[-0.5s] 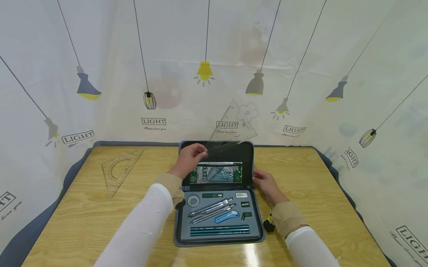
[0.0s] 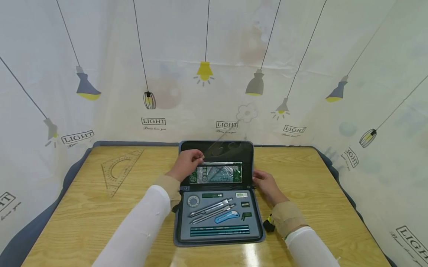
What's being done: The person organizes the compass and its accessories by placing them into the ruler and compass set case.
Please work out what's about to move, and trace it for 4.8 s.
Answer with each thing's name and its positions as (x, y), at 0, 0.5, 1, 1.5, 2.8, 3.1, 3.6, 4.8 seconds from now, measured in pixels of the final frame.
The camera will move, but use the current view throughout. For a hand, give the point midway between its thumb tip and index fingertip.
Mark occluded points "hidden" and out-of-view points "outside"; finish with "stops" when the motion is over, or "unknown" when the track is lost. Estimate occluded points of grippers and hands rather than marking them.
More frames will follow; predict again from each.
clear narrow set square: (230, 145) (230, 152) (228, 153) (227, 162) (232, 165) (232, 165) (232, 164) (235, 163)
left hand: (205, 157) (203, 159) (202, 162) (205, 161) (203, 168) (204, 165) (204, 164) (222, 157)

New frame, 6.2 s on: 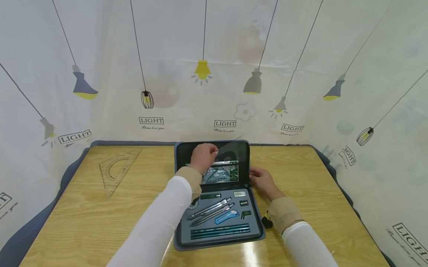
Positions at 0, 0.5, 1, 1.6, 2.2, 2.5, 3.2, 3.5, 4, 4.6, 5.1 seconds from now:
clear narrow set square: (230, 155) (230, 152) (224, 153) (223, 157) (227, 163) (228, 163) (229, 163) (229, 163) (228, 163) (222, 167) (221, 168)
left hand: (218, 151) (216, 152) (206, 157) (207, 160) (207, 163) (205, 164) (218, 160) (217, 159) (215, 161) (208, 167) (208, 165)

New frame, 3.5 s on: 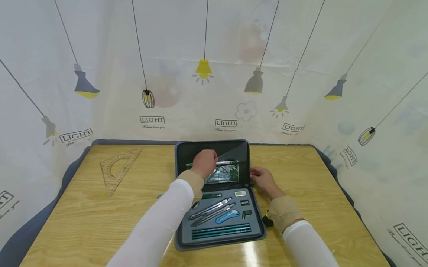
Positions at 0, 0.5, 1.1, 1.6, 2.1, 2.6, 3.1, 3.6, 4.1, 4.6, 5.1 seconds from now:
clear narrow set square: (230, 162) (229, 162) (223, 167) (222, 167) (218, 170) (218, 170) (218, 170) (218, 170) (219, 168) (222, 160) (222, 162)
left hand: (218, 158) (216, 160) (209, 166) (208, 164) (197, 164) (198, 169) (198, 169) (198, 167) (200, 171) stops

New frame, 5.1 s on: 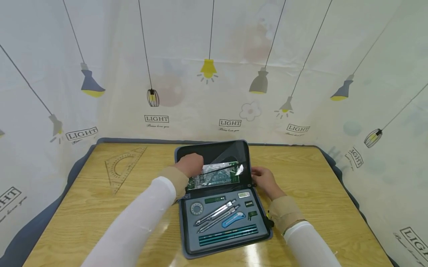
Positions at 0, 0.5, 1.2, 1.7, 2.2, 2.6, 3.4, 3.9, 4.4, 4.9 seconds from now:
clear set square with protractor cutout: (120, 167) (120, 167) (120, 167) (120, 167) (120, 167) (121, 165) (134, 173) (135, 173) (135, 176) (135, 178)
left hand: (201, 170) (207, 165) (212, 165) (206, 160) (147, 161) (126, 171) (131, 178) (137, 173) (136, 180) (134, 181)

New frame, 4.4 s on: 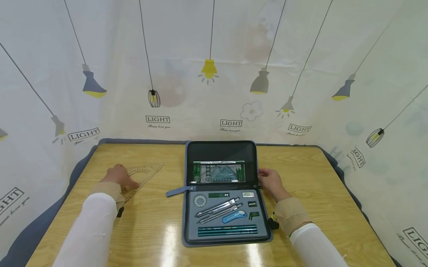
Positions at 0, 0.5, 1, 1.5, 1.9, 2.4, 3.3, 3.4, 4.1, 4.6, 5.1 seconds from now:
clear set square with protractor cutout: (136, 177) (136, 178) (136, 179) (135, 181) (130, 177) (132, 162) (213, 149) (217, 149) (226, 154) (224, 153) (222, 154)
left hand: (137, 180) (136, 181) (135, 178) (131, 176) (125, 167) (131, 151) (209, 140) (213, 140) (222, 142) (221, 144) (219, 144)

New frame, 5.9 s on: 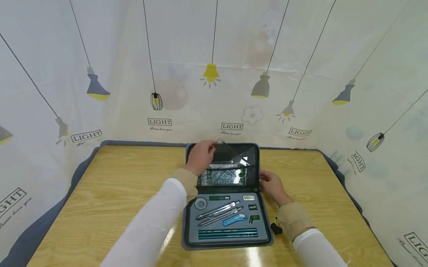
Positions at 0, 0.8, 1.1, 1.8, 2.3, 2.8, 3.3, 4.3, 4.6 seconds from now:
clear set square with protractor cutout: (222, 156) (224, 156) (222, 156) (223, 164) (223, 166) stops
left hand: (217, 146) (221, 149) (217, 150) (216, 157) (215, 162) (214, 163) (212, 163) (188, 170) (188, 168)

